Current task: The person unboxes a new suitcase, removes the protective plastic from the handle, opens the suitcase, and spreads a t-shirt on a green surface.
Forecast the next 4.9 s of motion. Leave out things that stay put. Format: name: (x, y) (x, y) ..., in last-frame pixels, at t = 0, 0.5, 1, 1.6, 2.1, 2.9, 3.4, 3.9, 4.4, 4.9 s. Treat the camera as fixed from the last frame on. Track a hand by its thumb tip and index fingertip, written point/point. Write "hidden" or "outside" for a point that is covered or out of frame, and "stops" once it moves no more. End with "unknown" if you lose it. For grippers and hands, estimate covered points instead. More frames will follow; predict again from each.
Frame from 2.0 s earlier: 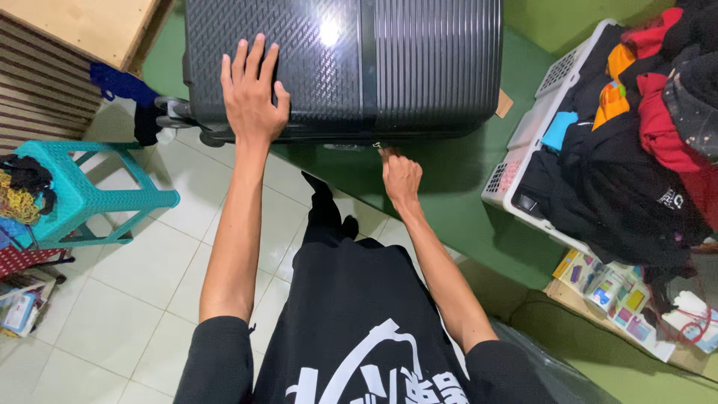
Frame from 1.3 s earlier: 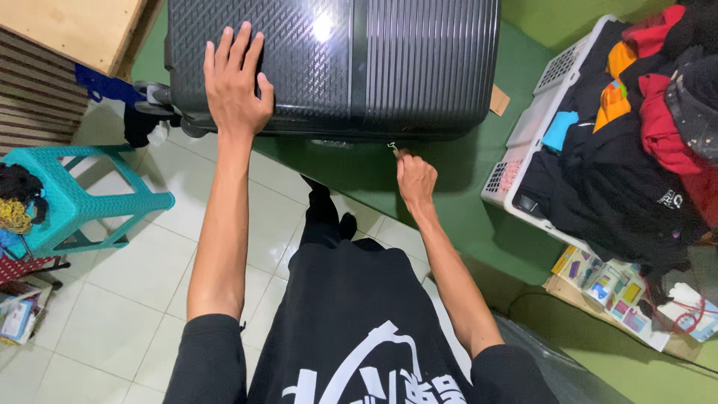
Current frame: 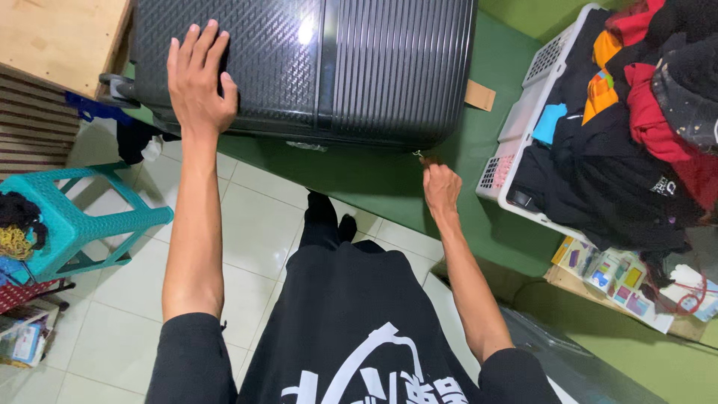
black hard-shell suitcase: (303, 63) (298, 65) (293, 71) (295, 56) (281, 51) (275, 26) (297, 38) (341, 64) (351, 69) (356, 76)
left hand: (226, 76)/(223, 34) (216, 70)/(217, 25) (204, 69)/(209, 23) (305, 155)/(294, 145) (357, 157)/(351, 152) (358, 150)/(367, 150) (361, 165)/(368, 158) (375, 165)/(381, 163) (381, 167)/(387, 168) (383, 170)/(390, 170)
right hand: (426, 166)/(427, 164) (428, 175)/(430, 176) (436, 182)/(436, 179) (435, 178)/(428, 167) (402, 185)/(394, 173) (392, 178)/(385, 171) (415, 178)/(415, 175) (435, 161)/(433, 155) (446, 152)/(441, 149) (456, 142)/(453, 142)

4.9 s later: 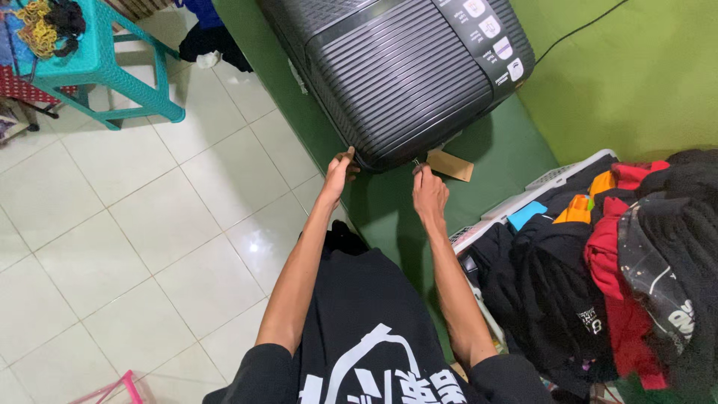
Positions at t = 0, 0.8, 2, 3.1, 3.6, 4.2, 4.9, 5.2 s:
black hard-shell suitcase: (381, 56) (377, 57) (379, 57) (371, 52) (367, 48) (377, 46) (350, 63) (341, 45)
left hand: (350, 149)/(354, 158) (346, 149)/(351, 161) (346, 167)/(352, 176) (315, 164)/(323, 172) (309, 161)/(317, 163) (309, 157)/(313, 154) (249, 58)/(253, 67) (248, 32)/(258, 51)
right hand: (420, 170)/(418, 171) (431, 161)/(424, 165) (442, 166)/(431, 167) (467, 152)/(455, 158) (473, 147)/(463, 155) (501, 134)/(495, 132) (464, 23)/(461, 50) outside/(468, 15)

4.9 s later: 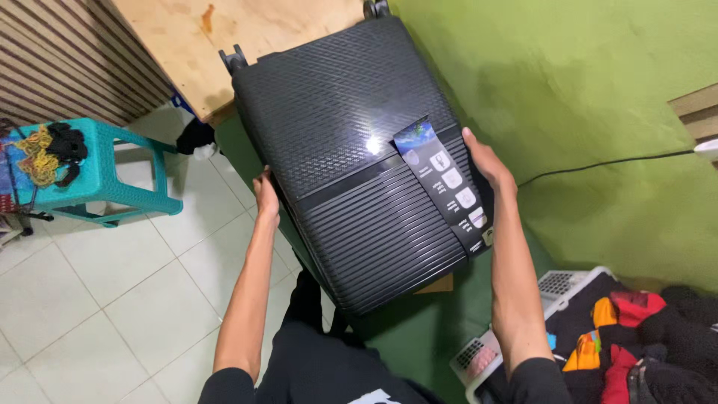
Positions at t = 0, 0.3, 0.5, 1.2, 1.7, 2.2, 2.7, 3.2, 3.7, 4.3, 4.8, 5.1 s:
black hard-shell suitcase: (361, 166) (352, 152) (357, 132) (322, 47) (326, 31) (302, 55) (305, 61) (300, 68) (302, 69) (305, 73) stops
left hand: (265, 169)/(267, 170) (262, 144)/(271, 156) (258, 119)/(272, 128) (222, 8)/(230, 22) (298, 43)/(253, 17) (262, 31)/outside (277, 81)/(250, 57) (271, 77)/(250, 52) stops
right hand: (467, 133)/(463, 148) (466, 109)/(468, 123) (475, 99)/(475, 118) (421, 41)/(423, 55) (416, 36)/(422, 40) (401, 108)/(395, 102) (367, 183)/(376, 175) (349, 181)/(345, 185) (365, 178)/(373, 184) (382, 168)/(383, 178) (385, 155)/(384, 167) (387, 145)/(387, 158)

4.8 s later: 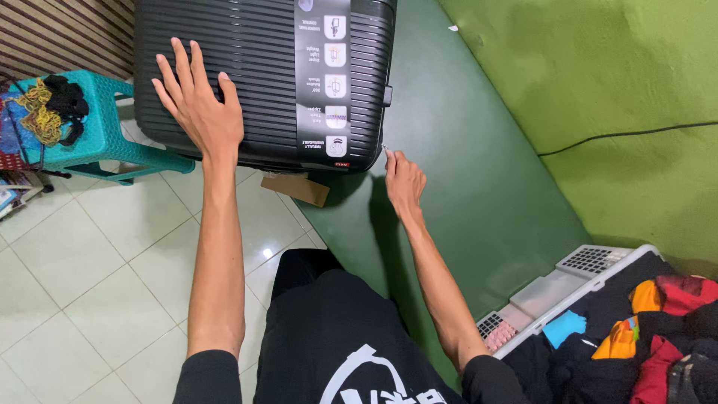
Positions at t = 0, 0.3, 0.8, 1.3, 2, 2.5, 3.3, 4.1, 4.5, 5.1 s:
black hard-shell suitcase: (264, 67) (266, 67) (265, 66) (254, 35) outside outside outside outside outside outside
left hand: (223, 76)/(194, 44) (225, 78)/(196, 46) (223, 78)/(194, 46) (212, 74)/(179, 41) outside outside outside outside (252, 69)/(263, 77) outside
right hand: (390, 152)/(391, 166) (393, 139)/(395, 153) (393, 123)/(396, 138) (387, 147)/(389, 142) (349, 156)/(379, 146) (353, 143)/(375, 145) (287, 113)/(287, 110) (271, 81)/(277, 78) (282, 98)/(289, 95) (295, 101)/(294, 96)

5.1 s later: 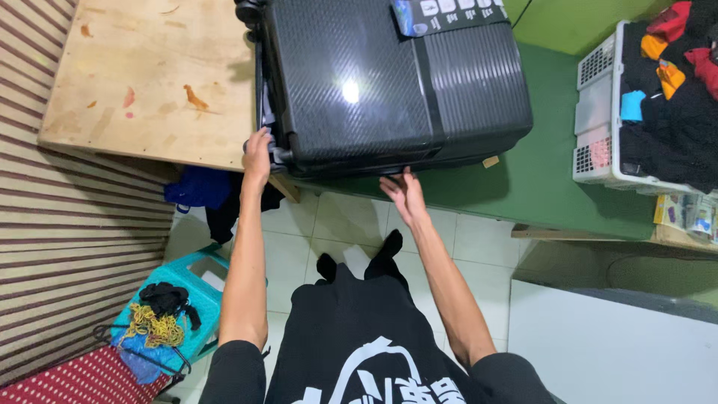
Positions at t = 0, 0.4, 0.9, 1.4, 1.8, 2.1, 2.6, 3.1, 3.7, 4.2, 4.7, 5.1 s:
black hard-shell suitcase: (393, 81) (433, 82) (469, 88) (496, 92) (478, 102) (438, 113) (327, 122) (274, 118) (266, 96) (262, 78) (267, 73) (261, 77)
left hand: (266, 135)/(267, 127) (308, 169)/(315, 159) (426, 237)/(432, 226) (457, 108)/(507, 72) (457, 120)/(513, 70) (446, 86)/(484, 35) (130, 80)/(128, 86) outside outside outside (17, 90)/(4, 72) (158, 76)/(128, 51)
right hand: (407, 172)/(399, 170) (460, 142)/(456, 135) (543, 96)/(535, 101) (546, 90)/(536, 92) (492, 162)/(508, 165) (464, 181)/(492, 173) (461, 171)/(478, 152) (441, 160)/(452, 142) (473, 143)/(485, 116) (458, 131)/(470, 111) (446, 139)/(457, 129) (438, 144)/(445, 140)

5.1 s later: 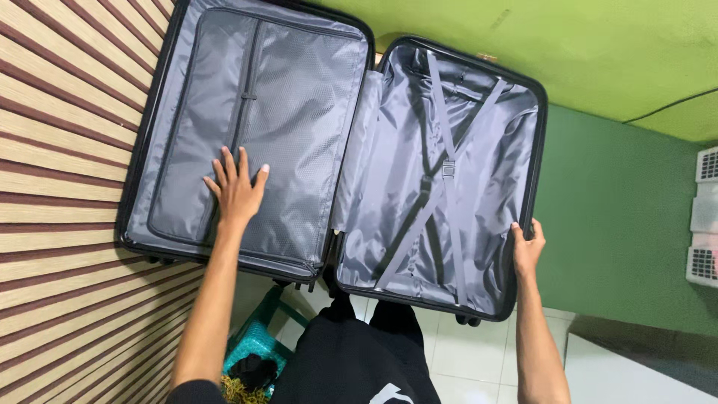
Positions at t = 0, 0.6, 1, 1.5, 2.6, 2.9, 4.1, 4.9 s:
black hard-shell suitcase: (350, 163) (352, 158) (354, 158) (349, 155) (373, 169) (375, 170) (347, 161) (347, 156)
left hand: (265, 170)/(239, 147) (275, 174)/(247, 152) (274, 179)/(250, 157) (299, 196)/(285, 183) (325, 221)/(319, 211) (323, 245)/(312, 240) (317, 232)/(316, 228) (315, 234)/(313, 232)
right hand: (514, 221)/(521, 216) (514, 223)/(515, 221) (517, 224)/(521, 223) (514, 213)/(517, 222) (521, 185)/(554, 172) (452, 204)/(460, 184) (325, 236)/(322, 222) (327, 240)/(326, 233)

